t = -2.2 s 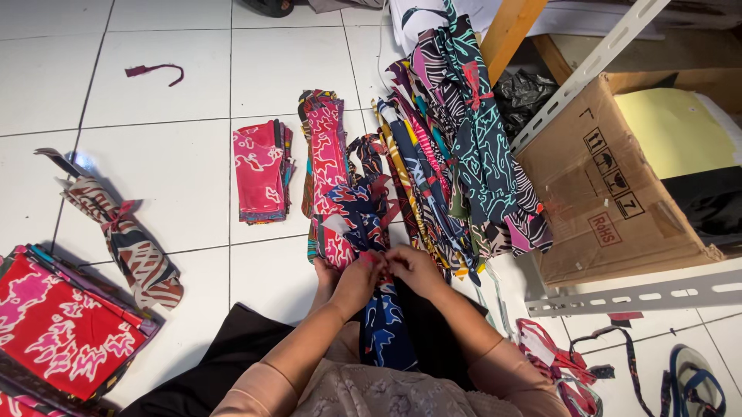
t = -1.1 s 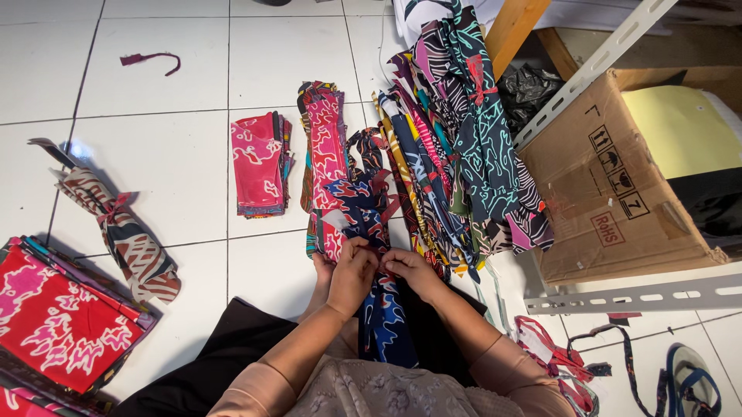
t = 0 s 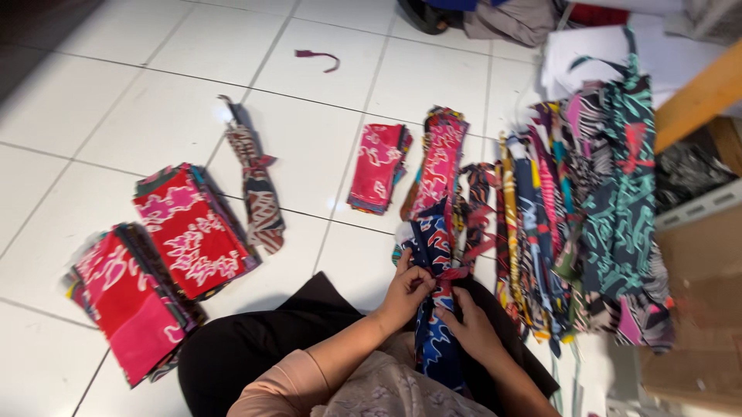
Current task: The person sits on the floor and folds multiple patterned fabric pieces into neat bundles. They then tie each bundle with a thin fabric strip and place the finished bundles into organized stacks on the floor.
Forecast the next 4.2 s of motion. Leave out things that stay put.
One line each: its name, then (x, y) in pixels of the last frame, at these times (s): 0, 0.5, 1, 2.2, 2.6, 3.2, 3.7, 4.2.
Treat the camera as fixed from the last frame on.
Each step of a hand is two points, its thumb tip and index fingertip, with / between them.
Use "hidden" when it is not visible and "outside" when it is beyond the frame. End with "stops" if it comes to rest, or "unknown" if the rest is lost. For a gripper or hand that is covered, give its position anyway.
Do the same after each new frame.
navy, blue and red patterned fabric bundle: (438, 287) (316, 225) (243, 180) stops
red and pink fabric piece: (128, 303) (128, 303) (128, 303) (120, 302) (108, 312) (115, 309) (108, 308) (108, 308)
left hand: (431, 282)/(431, 281) (232, 248)/(231, 245) (247, 239)/(245, 235) (168, 320)/(143, 322) (159, 328)/(146, 335) (152, 329)/(149, 321) (179, 267)/(166, 270) (174, 250)/(176, 244)
right hand: (441, 310)/(447, 293) (322, 229)/(317, 213) (252, 226)/(250, 201) (389, 290)/(389, 272) (388, 286)/(394, 280) (386, 279)/(388, 264) stops

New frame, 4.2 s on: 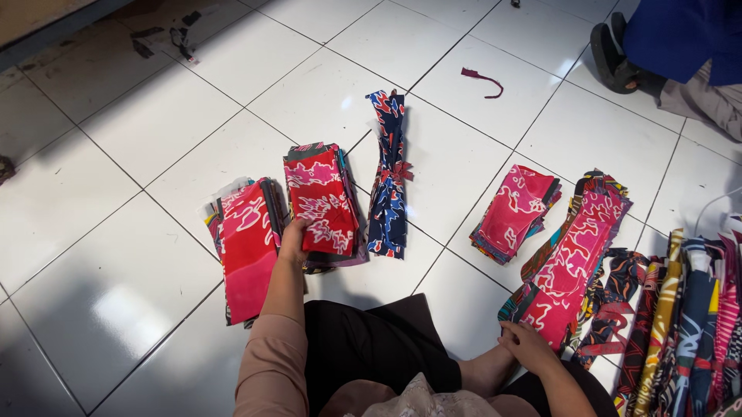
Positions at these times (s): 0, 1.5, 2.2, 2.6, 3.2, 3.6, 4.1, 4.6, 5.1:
red fabric piece with white floral pattern: (320, 204) (484, 289) stops
red and pink fabric piece: (248, 253) (313, 252) (437, 271) (435, 271) (434, 271) (431, 264) (423, 271) (429, 265) (421, 253)
small pink patterned fabric piece: (514, 210) (514, 210) (514, 210) (514, 210) (515, 207) (456, 260) (441, 250) stops
left hand: (311, 220)/(313, 214) (330, 295)/(332, 297) (431, 278)/(428, 282) (420, 283)/(410, 265) (425, 279)/(410, 260) (431, 274)/(434, 273) (424, 287)/(425, 273) (439, 279)/(439, 256) (508, 316)/(512, 308)
right hand: (499, 339)/(502, 323) (424, 285)/(398, 288) (457, 288)/(458, 263) (462, 283)/(469, 274) (501, 224)/(502, 224) (432, 313)/(426, 298) (568, 297)/(572, 297) (539, 322)/(537, 320) (527, 314)/(531, 318)

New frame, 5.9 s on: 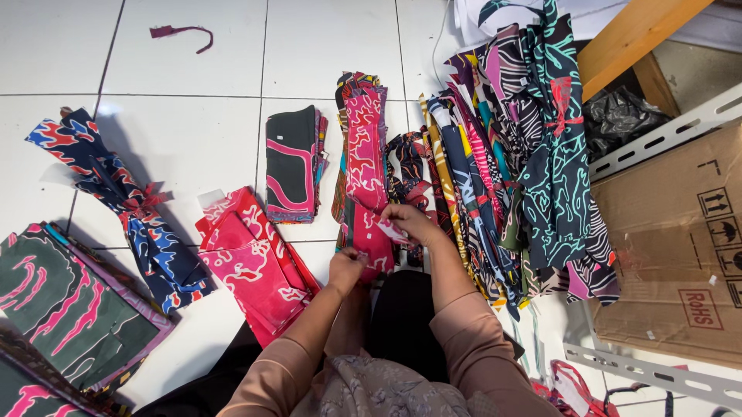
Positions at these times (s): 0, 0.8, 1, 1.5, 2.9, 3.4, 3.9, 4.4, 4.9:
red fabric piece with white floral pattern: (292, 261) (292, 261) (292, 261) (292, 261) (292, 261) (292, 261) (292, 261) (298, 277) (272, 261)
red and pink fabric piece: (253, 263) (253, 263) (253, 263) (253, 263) (275, 275) (269, 264) (269, 269) (272, 269) (276, 276)
long pink patterned fabric piece: (368, 183) (368, 197) (371, 207) (251, 244) (263, 279) (256, 268) (257, 267) (261, 274) (261, 281)
thin pink fabric tie strip: hidden hidden hidden hidden hidden hidden (421, 201) (382, 257) (380, 241)
left hand: (367, 257)/(361, 256) (359, 244)/(359, 236) (369, 257)/(368, 243) (283, 327)/(285, 316) (254, 310)/(246, 308) (256, 301)/(242, 301) (244, 303)/(228, 298) (262, 291)/(241, 296) (245, 295)/(218, 292)
right hand: (390, 225)/(383, 222) (385, 213)/(386, 227) (379, 190)/(371, 195) (231, 215)/(224, 181) (256, 271)/(252, 266) (289, 321)/(283, 306) (425, 210)/(428, 208) (388, 254)/(381, 252) (282, 283)/(299, 255)

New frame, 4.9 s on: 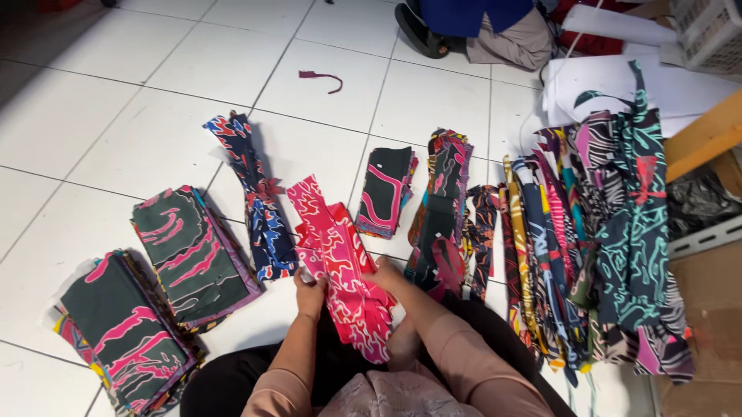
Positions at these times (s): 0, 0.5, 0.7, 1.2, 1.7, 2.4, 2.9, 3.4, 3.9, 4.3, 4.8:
red and pink fabric piece: (342, 272) (334, 273) (333, 268) (309, 271) (242, 310) (353, 308) (429, 348) (492, 357) (489, 359) (481, 350) (473, 343)
thin pink fabric tie strip: (448, 264) (448, 264) (448, 264) (458, 257) (446, 245) (382, 289) (484, 346) (521, 346) (492, 345) (436, 350) (450, 330)
left hand: (325, 274)/(302, 267) (339, 270)/(329, 273) (337, 267)/(330, 267) (316, 280)/(317, 269) (258, 350)/(263, 332) (358, 330)/(366, 318) (450, 346)/(449, 331) (515, 356)/(495, 331) (505, 374)/(472, 341) (436, 404)/(426, 406) (438, 313)/(440, 325)
right hand: (358, 272)/(376, 253) (344, 303)/(340, 289) (347, 297)/(347, 292) (420, 231)/(419, 230) (455, 256)/(463, 247) (395, 295)/(397, 300) (508, 357)/(514, 352) (530, 351)/(529, 346) (514, 352)/(502, 342) (503, 327)/(497, 334) (504, 348)/(495, 340)

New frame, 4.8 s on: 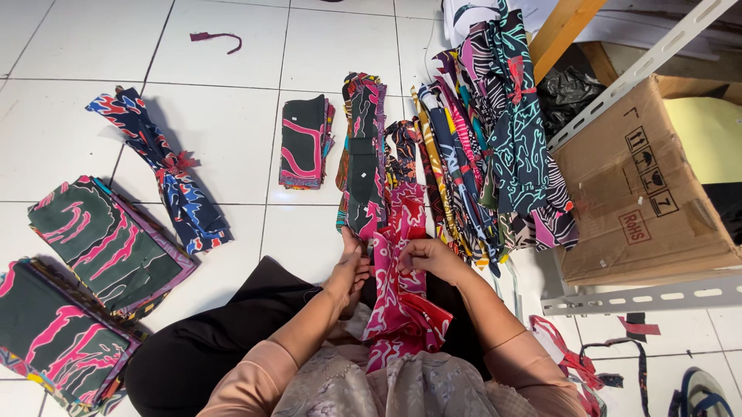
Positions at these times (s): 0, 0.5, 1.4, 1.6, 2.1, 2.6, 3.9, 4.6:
red and pink fabric piece: (398, 272) (401, 268) (409, 267) (409, 264) (410, 269) (408, 265) (409, 266) (402, 254)
thin pink fabric tie strip: (373, 264) (360, 254) (410, 248) (414, 246) (413, 249) (411, 246) (421, 252) (427, 247)
left hand: (361, 252)/(366, 263) (356, 257)/(357, 253) (416, 253)/(421, 262) (413, 246)/(420, 253) (418, 259)/(422, 251) (411, 253)/(415, 249) (412, 256)/(411, 258) (413, 259)/(413, 264)
right hand: (410, 264)/(401, 258) (398, 273)/(399, 268) (422, 256)/(420, 240) (430, 256)/(430, 250) (419, 257)/(417, 239) (420, 251)/(423, 245) (432, 267)/(435, 260) (494, 150)/(509, 99)

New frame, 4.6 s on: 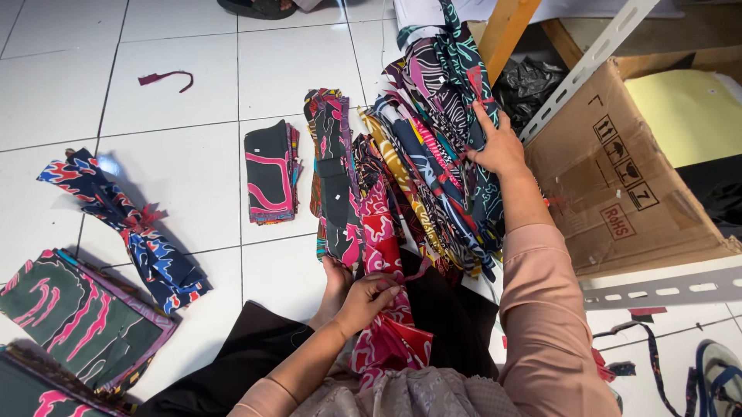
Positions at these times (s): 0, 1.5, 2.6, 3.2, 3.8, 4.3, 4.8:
red and pink fabric piece: (383, 284) (389, 284) (386, 284) (387, 282) (388, 286) (385, 280) (322, 275)
thin pink fabric tie strip: (408, 273) (397, 272) (389, 270) (381, 263) (394, 279) (394, 271) (327, 280)
dark fabric bundle with teal pattern: (478, 122) (465, 144) (465, 144) (465, 144) (465, 144) (465, 144) hidden
left hand: (395, 288)/(396, 293) (381, 274)/(388, 279) (389, 287)/(394, 279) (384, 270)/(379, 248) (388, 287)/(389, 282) (379, 294)/(377, 288) (321, 267)/(331, 264)
right hand: (467, 156)/(476, 101) (413, 280)/(412, 277) (392, 283)/(392, 265) (400, 285)/(390, 275) (403, 285)/(401, 281) (405, 277)/(405, 276) (338, 334)/(344, 272)

